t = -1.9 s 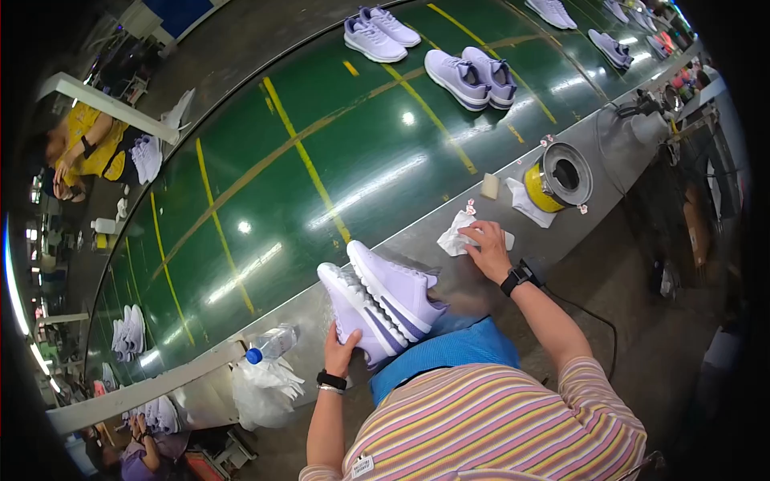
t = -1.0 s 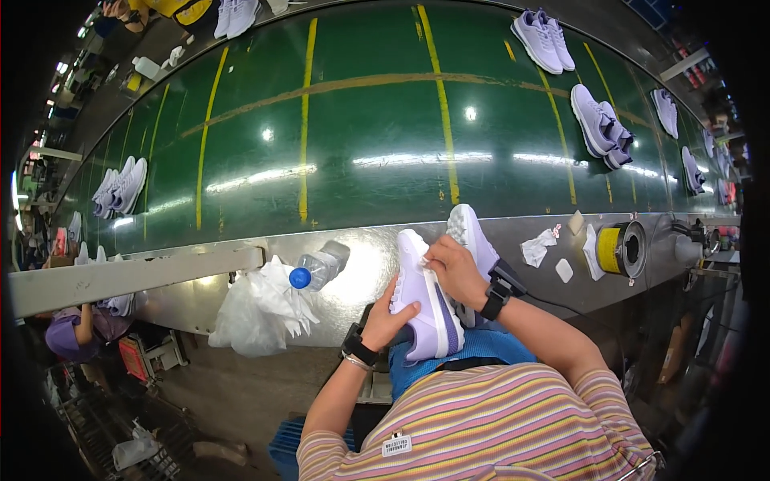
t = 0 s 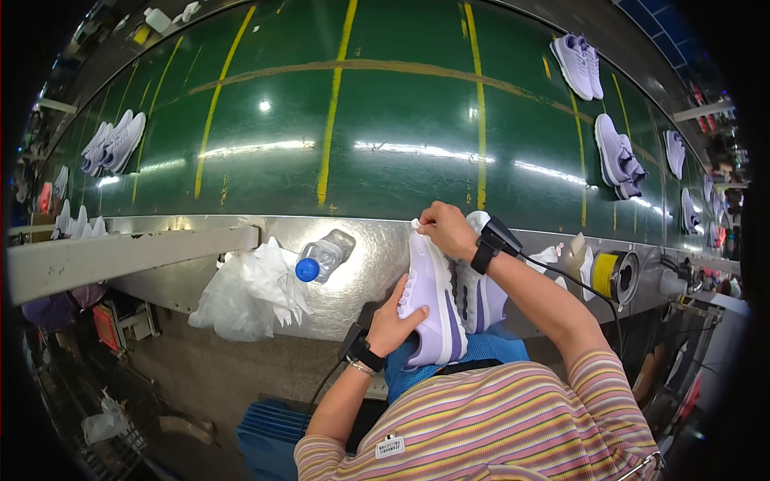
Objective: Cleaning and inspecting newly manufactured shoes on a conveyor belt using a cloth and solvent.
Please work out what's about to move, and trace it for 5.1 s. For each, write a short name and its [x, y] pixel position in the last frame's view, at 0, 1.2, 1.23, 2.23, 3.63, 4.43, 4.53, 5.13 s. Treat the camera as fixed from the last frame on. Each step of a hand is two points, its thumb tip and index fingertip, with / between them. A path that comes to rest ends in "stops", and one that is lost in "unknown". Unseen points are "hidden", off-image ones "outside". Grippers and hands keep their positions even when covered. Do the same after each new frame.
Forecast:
lavender sneaker: [431, 301] [426, 300] [424, 302] [400, 273] [422, 280] [423, 272] [411, 273] [416, 300]
lavender sneaker: [482, 283] [482, 283] [482, 283] [482, 283] [462, 280] [483, 272] stops
white cleaning cloth: [416, 225] [434, 285] [430, 294] [451, 325] [462, 260] [521, 306] [519, 307] [471, 310]
left hand: [425, 311]/[404, 277] [419, 309]/[399, 278] [417, 308]/[398, 278] [387, 272]/[375, 253] [459, 313]/[437, 286] [414, 326]/[403, 300] [381, 315]/[368, 290] [391, 322]/[403, 314]
right hand: [421, 232]/[424, 229] [434, 279]/[436, 277] [436, 293]/[437, 290] [456, 331]/[457, 327] [468, 240]/[469, 235] [526, 302]/[525, 293] [526, 301]/[525, 290] [476, 298]/[470, 288]

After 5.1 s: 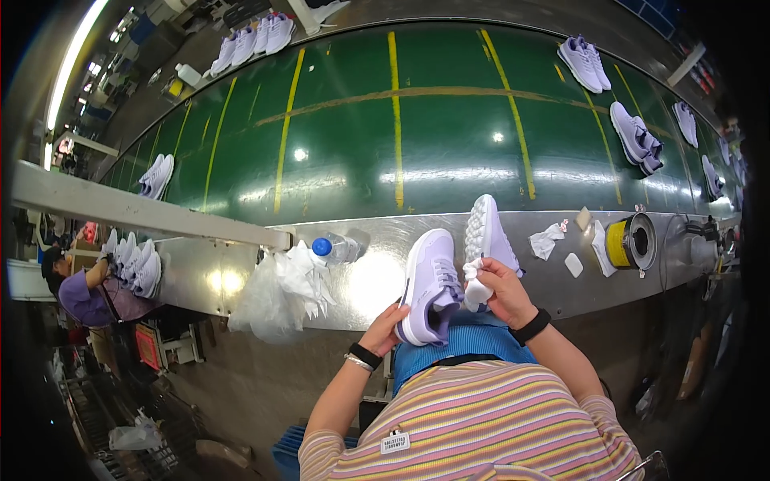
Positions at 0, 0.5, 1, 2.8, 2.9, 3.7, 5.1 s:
lavender sneaker: [430, 286] [426, 284] [425, 297] [421, 288] [420, 288] [413, 282] [422, 296]
white cleaning cloth: [475, 284] [467, 248] [411, 237] [411, 231] [409, 232] [414, 325] [430, 272]
left hand: [404, 303]/[419, 300] [420, 313]/[419, 300] [399, 310]/[410, 307] [411, 321]/[404, 305] [411, 321]/[403, 305] [394, 310]/[408, 308] [401, 309]/[422, 308]
right hand: [478, 271]/[472, 263] [464, 251]/[462, 240] [416, 236]/[409, 234] [410, 237]/[409, 235] [409, 236]/[407, 235] [423, 320]/[410, 320] [430, 273]/[429, 267]

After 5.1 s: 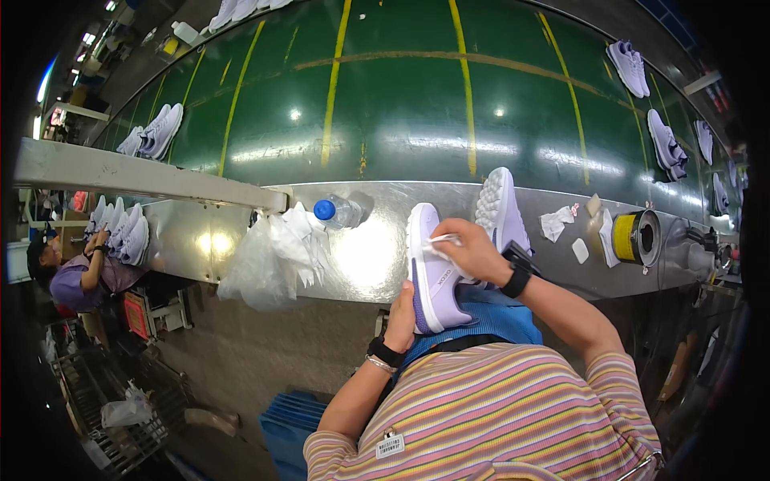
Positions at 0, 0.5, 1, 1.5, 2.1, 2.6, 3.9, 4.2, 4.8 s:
lavender sneaker: [433, 271] [439, 244] [433, 249] [433, 249] [433, 249] [433, 249] [427, 269] stops
white cleaning cloth: [440, 244] [493, 253] [470, 254] [435, 233] [398, 222] [405, 219] [440, 283] [430, 262] [436, 301]
clear bottle with blue cap: [343, 210] [343, 210] [343, 210] [342, 212] [331, 206] [332, 205] [329, 218] stops
left hand: [405, 281]/[425, 281] [401, 267]/[389, 249] [346, 235]/[295, 224] [357, 220]/[324, 195] [322, 225]/[338, 188] [334, 219]/[330, 187] [406, 283]/[426, 280] [410, 288]/[424, 285] [409, 292]/[425, 293]
right hand: [440, 246]/[439, 239] [500, 228]/[491, 222] [471, 229]/[468, 224] [425, 226]/[420, 218] [394, 213]/[389, 209] [405, 215]/[401, 210] [433, 283]/[436, 276] [427, 267]/[430, 262] [432, 305]/[434, 301]

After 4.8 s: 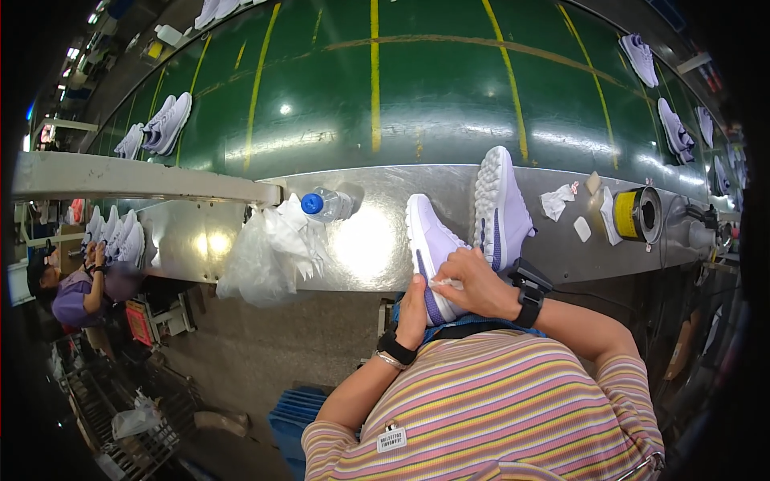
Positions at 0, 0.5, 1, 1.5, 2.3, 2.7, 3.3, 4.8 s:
lavender sneaker: [434, 255] [430, 245] [427, 223] [410, 229] [422, 226] [424, 216] stops
lavender sneaker: [500, 208] [500, 208] [500, 208] [500, 208] [500, 208] [500, 208] [500, 205] [520, 198]
white cleaning cloth: [443, 284] [454, 288] [452, 268] [471, 236] [537, 197] [541, 193] [507, 255] [519, 176]
left hand: [414, 276]/[430, 277] [405, 259]/[425, 254] [391, 236]/[426, 228] [374, 260]/[420, 251] [382, 245]/[419, 246] [402, 296]/[421, 292] [467, 257]/[451, 237] [478, 235]/[455, 202]
right hand: [439, 288]/[441, 283] [449, 293]/[447, 286] [449, 267]/[447, 260] [466, 234]/[472, 223] [538, 179]/[539, 176] [529, 188]/[528, 183] [498, 257]/[497, 252] [500, 182]/[501, 178]

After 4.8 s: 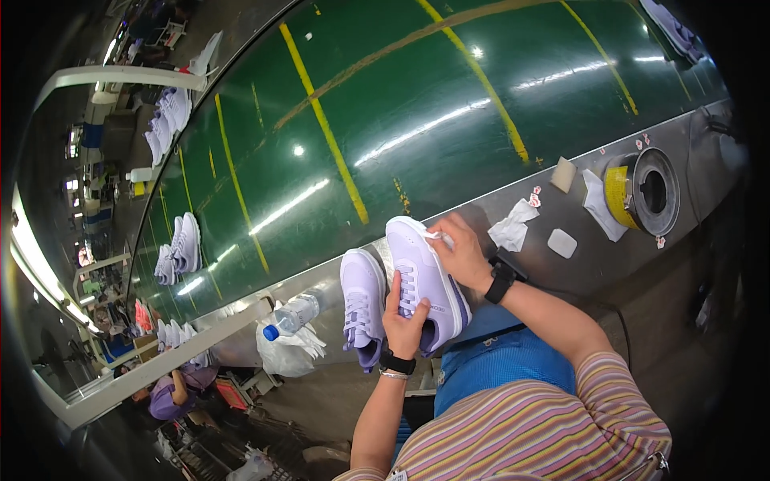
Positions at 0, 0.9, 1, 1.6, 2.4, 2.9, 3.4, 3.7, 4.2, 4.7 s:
lavender sneaker: [363, 305] [363, 305] [363, 305] [363, 305] [382, 284] [427, 227] [540, 36] [565, 27] stops
lavender sneaker: [426, 283] [421, 283] [422, 282] [420, 301] [424, 294] [444, 176] [578, 28] [603, 36] stops
white cleaning cloth: [438, 238] [431, 260] [435, 270] [514, 280] [513, 270] stops
lavender sneaker: [177, 243] [177, 243] [177, 243] [177, 243] [177, 243] [177, 243] [177, 243] [177, 243] [177, 243] [207, 221]
lavender sneaker: [189, 243] [189, 243] [189, 243] [189, 243] [189, 243] [189, 243] [189, 243] [189, 243] [189, 243] [229, 206]
left hand: [425, 302]/[398, 272] [423, 300]/[397, 272] [424, 299]/[397, 270] [439, 308]/[406, 280] [397, 321]/[394, 303] [401, 318]/[399, 303] [398, 358]/[398, 356] [302, 367]/[290, 365] [225, 266]/[212, 254] [235, 199]/[237, 195]
right hand: [432, 239]/[433, 232] [440, 261]/[437, 255] [444, 270]/[440, 264] [516, 283]/[516, 271] [430, 336]/[411, 328] [497, 228]/[483, 196] [582, 82]/[573, 51] [464, 87]/[441, 57] [173, 353]/[147, 329] [185, 367]/[156, 344]

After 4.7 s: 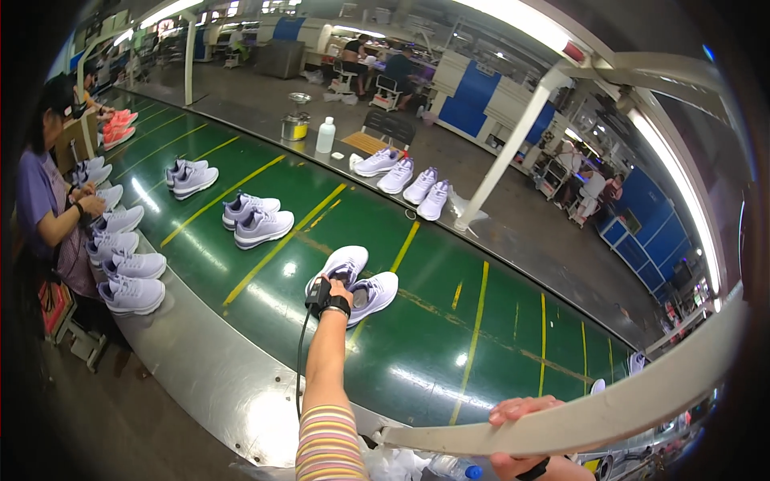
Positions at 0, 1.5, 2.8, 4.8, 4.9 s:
white cleaning cloth: [562, 480] [562, 480] [558, 476] [538, 457] [548, 463]
lavender sneaker: [340, 269] [509, 474] [529, 478] outside outside
lavender sneaker: [369, 296] [517, 477] [535, 474] stops
left hand: [369, 295]/[366, 292] outside/[458, 477] outside/[490, 467] outside/[473, 480] outside/[473, 480]
right hand: [493, 458]/[534, 404] outside/[511, 474] outside [521, 458]/[521, 458] [529, 464]/[530, 463]

